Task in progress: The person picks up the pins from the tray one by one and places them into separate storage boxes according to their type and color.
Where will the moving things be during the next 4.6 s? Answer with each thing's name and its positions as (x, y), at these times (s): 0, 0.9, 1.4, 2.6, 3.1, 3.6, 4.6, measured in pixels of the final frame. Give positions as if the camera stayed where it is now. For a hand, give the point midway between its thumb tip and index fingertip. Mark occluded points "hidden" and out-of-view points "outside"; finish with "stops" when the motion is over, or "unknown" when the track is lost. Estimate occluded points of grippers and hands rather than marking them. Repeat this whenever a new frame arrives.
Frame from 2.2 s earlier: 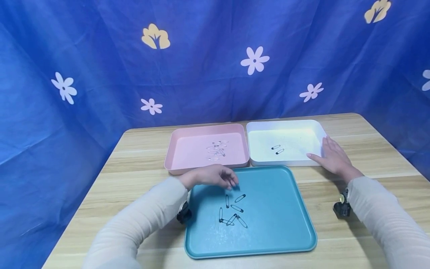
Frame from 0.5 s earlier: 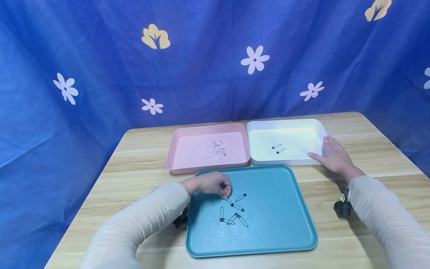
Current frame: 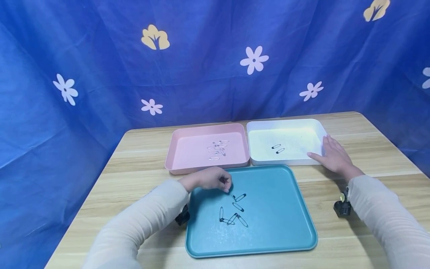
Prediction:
black safety pin: (231, 194) (247, 160) (262, 152) (274, 140) stops
left hand: (216, 191) (233, 161) (246, 151) (260, 141) (258, 140) (259, 141) (252, 141)

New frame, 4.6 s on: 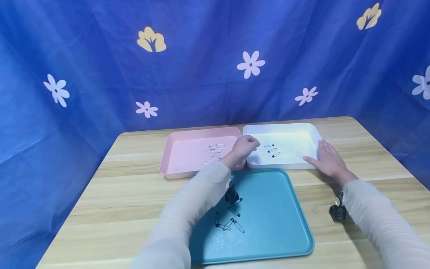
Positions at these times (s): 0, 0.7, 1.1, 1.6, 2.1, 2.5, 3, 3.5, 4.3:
black safety pin: (239, 200) (239, 200) (239, 200) (239, 200) (239, 200) (238, 202) (240, 202) (243, 189) (267, 156)
left hand: (248, 145) (242, 159) (236, 169) (231, 186) (227, 196) (225, 203) (226, 204) (230, 191) (254, 158)

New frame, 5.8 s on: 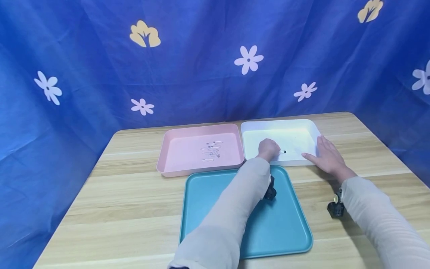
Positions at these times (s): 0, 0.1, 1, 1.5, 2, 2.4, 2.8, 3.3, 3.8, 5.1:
black safety pin: (233, 211) (233, 211) (233, 211) (233, 211) (233, 211) (233, 211) (233, 211) (233, 211) (233, 211) (240, 188)
left hand: (266, 151) (267, 151) (263, 146) (253, 150) (237, 158) (226, 168) (215, 184) (216, 197) (218, 209) (222, 189)

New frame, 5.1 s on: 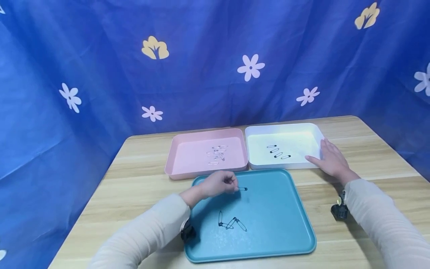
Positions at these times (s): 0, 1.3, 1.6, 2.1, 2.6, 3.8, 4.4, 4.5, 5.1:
black safety pin: (243, 188) (269, 152) (280, 150) stops
left hand: (226, 189) (255, 153) (265, 151) (271, 151) (271, 150) (263, 149) (256, 154) (255, 156) (244, 163)

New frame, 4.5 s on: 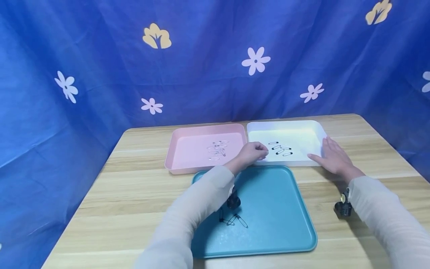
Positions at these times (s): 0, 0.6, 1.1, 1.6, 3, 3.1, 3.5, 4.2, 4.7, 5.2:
black safety pin: (221, 214) (221, 214) (221, 214) (221, 214) (221, 216) (221, 216) (221, 205) (242, 182) (259, 161) (271, 149)
left hand: (257, 153) (247, 160) (231, 173) (219, 192) (209, 214) (209, 213) (208, 204) (230, 178) (247, 157) (256, 145)

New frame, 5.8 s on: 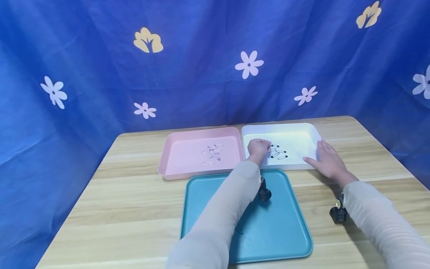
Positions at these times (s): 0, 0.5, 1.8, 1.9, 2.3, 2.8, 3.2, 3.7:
left hand: (260, 144) (265, 145) (264, 144) (262, 145) (254, 152) (242, 163) (225, 175) (212, 197)

